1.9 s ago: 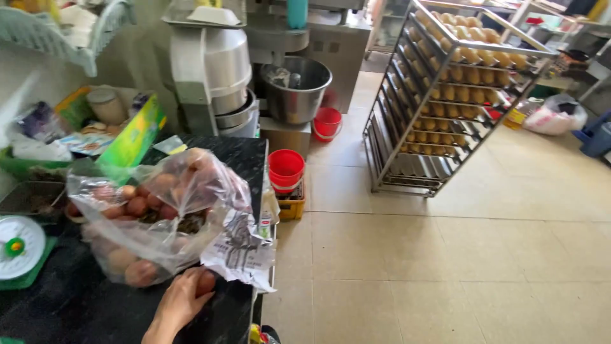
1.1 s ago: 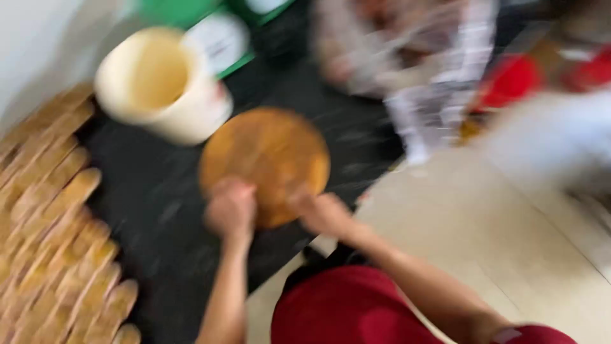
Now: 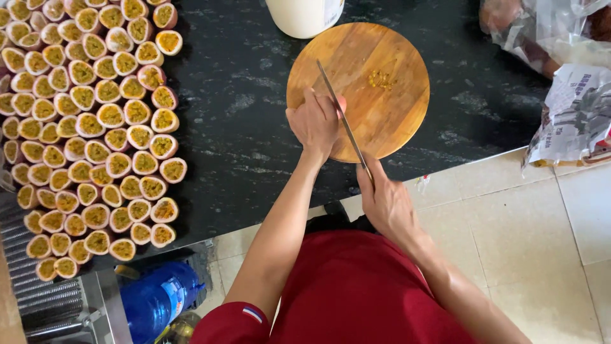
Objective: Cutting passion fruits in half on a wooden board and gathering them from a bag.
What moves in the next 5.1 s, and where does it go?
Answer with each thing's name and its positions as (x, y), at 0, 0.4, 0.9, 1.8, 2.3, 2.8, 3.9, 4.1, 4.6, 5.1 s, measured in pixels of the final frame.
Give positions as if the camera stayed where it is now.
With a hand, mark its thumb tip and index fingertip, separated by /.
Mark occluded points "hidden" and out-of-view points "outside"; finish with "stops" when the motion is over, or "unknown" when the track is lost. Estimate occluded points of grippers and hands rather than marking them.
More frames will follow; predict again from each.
knife with wooden handle: (346, 122) (348, 132) (346, 129) (354, 112) (378, 100) (406, 89) (401, 81) (408, 72) (414, 76) (422, 57)
passion fruit: (334, 105) (333, 104) (331, 104) (308, 102) (226, 40) outside outside stops
left hand: (322, 95)/(322, 99) (322, 94)/(320, 100) (321, 94)/(318, 100) (315, 119)/(302, 85) (243, 52)/(219, 24) outside outside outside outside outside
right hand: (361, 170)/(366, 152) (365, 179)/(367, 159) (362, 169)/(365, 155) (379, 156)/(380, 143) (399, 142)/(401, 130) (418, 128)/(423, 122) (413, 116)/(418, 111) (420, 107)/(425, 99) (428, 112)/(428, 98) (442, 99)/(439, 87)

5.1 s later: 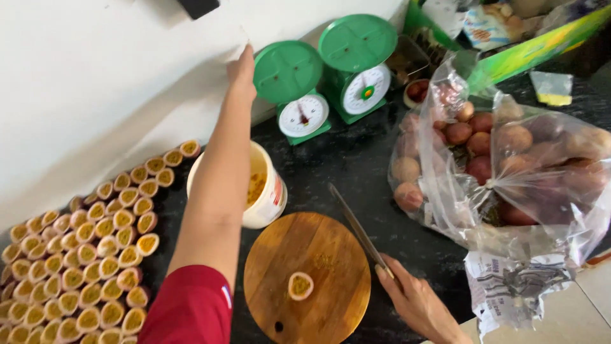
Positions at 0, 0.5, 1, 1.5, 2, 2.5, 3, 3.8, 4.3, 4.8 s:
knife with wooden handle: (361, 234) (346, 255) (343, 267) (337, 249) (338, 313) (349, 302) (346, 287) (359, 279) (351, 280) (374, 283)
cream plastic bucket: (256, 186) (251, 169) (363, 126) (367, 133) stops
passion fruit half: (300, 286) (300, 286) (300, 286) (306, 288) (229, 262) (224, 251) (213, 193) (205, 149) (212, 142) (212, 142)
left hand: (249, 49)/(248, 63) (218, 179)/(222, 174) (322, 140)/(302, 124) (316, 302)/(300, 270) (241, 268)/(227, 252) (234, 258)/(211, 237) (224, 197)/(198, 184) (213, 159)/(190, 150) (255, 297)/(254, 292) (374, 250)/(367, 229)
right hand: (385, 278)/(383, 259) (372, 300)/(370, 284) (369, 309)/(364, 289) (361, 299)/(361, 279) outside/(356, 343) outside/(374, 336) (367, 337)/(365, 332) (389, 328)/(379, 311) (373, 330)/(368, 321) (398, 328)/(394, 311)

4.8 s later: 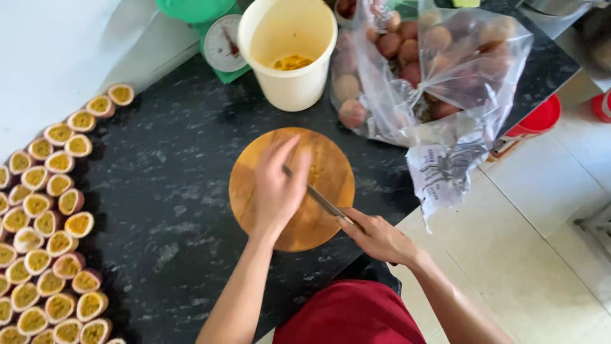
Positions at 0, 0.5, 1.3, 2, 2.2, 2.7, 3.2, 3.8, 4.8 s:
knife with wooden handle: (322, 201) (326, 203) (329, 198) (328, 200) (328, 200) (328, 200) (328, 200) (328, 200) (300, 182)
dark purple passion fruit: hidden hidden (418, 29) (418, 44) (423, 41) (421, 34) (350, 103) (250, 205) (274, 209)
reddish passion fruit: hidden hidden hidden hidden hidden hidden (411, 69) (329, 130) (315, 135)
left hand: (304, 153)/(295, 137) (414, 78)/(410, 69) (404, 10)/(421, 39) (418, 16)/(423, 50) (430, 10)/(433, 53) outside/(425, 19) (340, 76)/(350, 92) (235, 190)/(248, 194) (265, 201)/(261, 201)
right hand: (341, 222)/(338, 213) (359, 208)/(350, 202) (360, 210)/(353, 199) (445, 95)/(447, 106) (464, 28)/(467, 42) (439, 44)/(435, 58) (409, 84)/(401, 55) (326, 141)/(328, 107) (329, 236)/(328, 209)

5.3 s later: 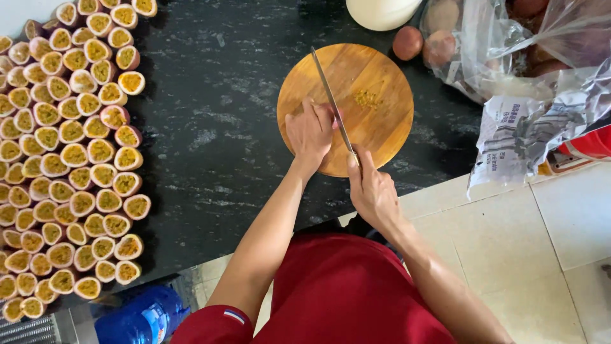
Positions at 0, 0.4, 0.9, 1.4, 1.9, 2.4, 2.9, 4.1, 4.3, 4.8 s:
knife with wooden handle: (337, 113) (342, 133) (344, 145) (334, 128) (343, 125) (332, 119) (341, 131) (383, 117) (384, 115) (394, 126)
dark purple passion fruit: (327, 118) (326, 118) (327, 114) (329, 111) (309, 117) (302, 105) (303, 97) (171, 13) (172, 5) (172, 5)
passion fruit half: hidden hidden hidden hidden (351, 115) (351, 115) (351, 115) (351, 115) (351, 115) (356, 100)
left hand: (320, 104)/(319, 110) (318, 104)/(317, 108) (319, 104)/(318, 110) (315, 103)/(313, 105) (298, 108)/(293, 95) (316, 122)/(296, 89) (316, 112)/(294, 83) (188, 20)/(149, 2) (235, 26)/(211, 9) (362, 116)/(357, 76)
right hand: (351, 159)/(355, 147) (355, 180)/(359, 165) (356, 184)/(358, 171) (347, 166)/(350, 157) (360, 168)/(364, 155) (356, 165)/(359, 151) (359, 164)/(360, 143) (394, 155)/(400, 142) (397, 153)/(403, 139) (406, 161)/(408, 156)

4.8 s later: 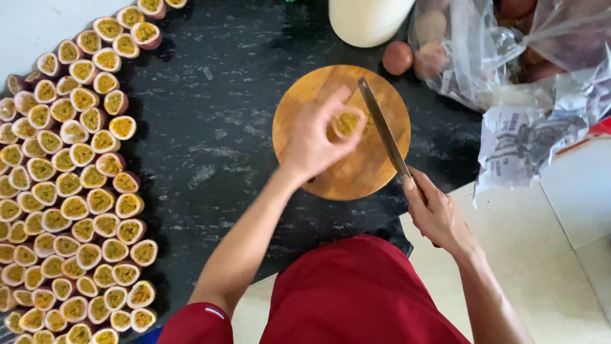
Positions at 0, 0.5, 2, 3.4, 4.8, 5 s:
knife with wooden handle: (388, 139) (372, 166) (372, 170) (327, 156) (334, 178) (340, 164)
passion fruit half: (347, 124) (277, 91) (177, 34) stops
reddish passion fruit: (397, 58) (397, 58) (413, 67) (321, 156) (304, 164) (301, 169)
left hand: (355, 136)/(344, 97) (288, 100)/(256, 62) (404, 85)/(416, 50) (313, 144)/(313, 151) (287, 145)/(285, 143) (290, 158)/(287, 150)
right hand: (404, 178)/(405, 170) (403, 194)/(397, 189) (399, 196)/(391, 186) (349, 202)/(351, 184) (356, 216)/(358, 198) (365, 208)/(366, 193)

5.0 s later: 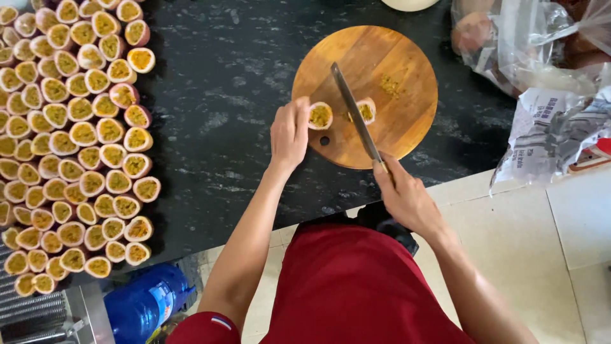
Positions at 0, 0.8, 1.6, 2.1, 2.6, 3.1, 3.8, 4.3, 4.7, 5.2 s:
knife with wooden handle: (359, 119) (404, 104) (407, 104) (408, 98) (420, 95) (411, 104) (409, 119) (396, 130) (403, 134) (427, 119)
reddish passion fruit: (320, 116) (321, 103) (227, 43) (153, 13) stops
passion fruit half: (365, 112) (365, 112) (365, 112) (365, 112) (385, 102) (378, 83) (322, 77) (347, 65) (351, 69) (274, 55)
left hand: (309, 108)/(307, 102) (330, 119)/(317, 84) (242, 50)/(217, 32) (179, 25)/(141, 7) (385, 134)/(380, 94) (375, 113)/(371, 72) (332, 99)/(316, 66) (354, 96)/(346, 54) (356, 101)/(351, 55) (295, 76)/(278, 49)
right hand: (378, 167)/(381, 155) (417, 146)/(416, 140) (419, 148)/(413, 151) (420, 141)/(416, 144) (432, 137)/(430, 133) (426, 145)/(422, 137) (434, 158)/(422, 158) (438, 166)/(424, 181) (449, 168)/(437, 184) (452, 160)/(436, 169)

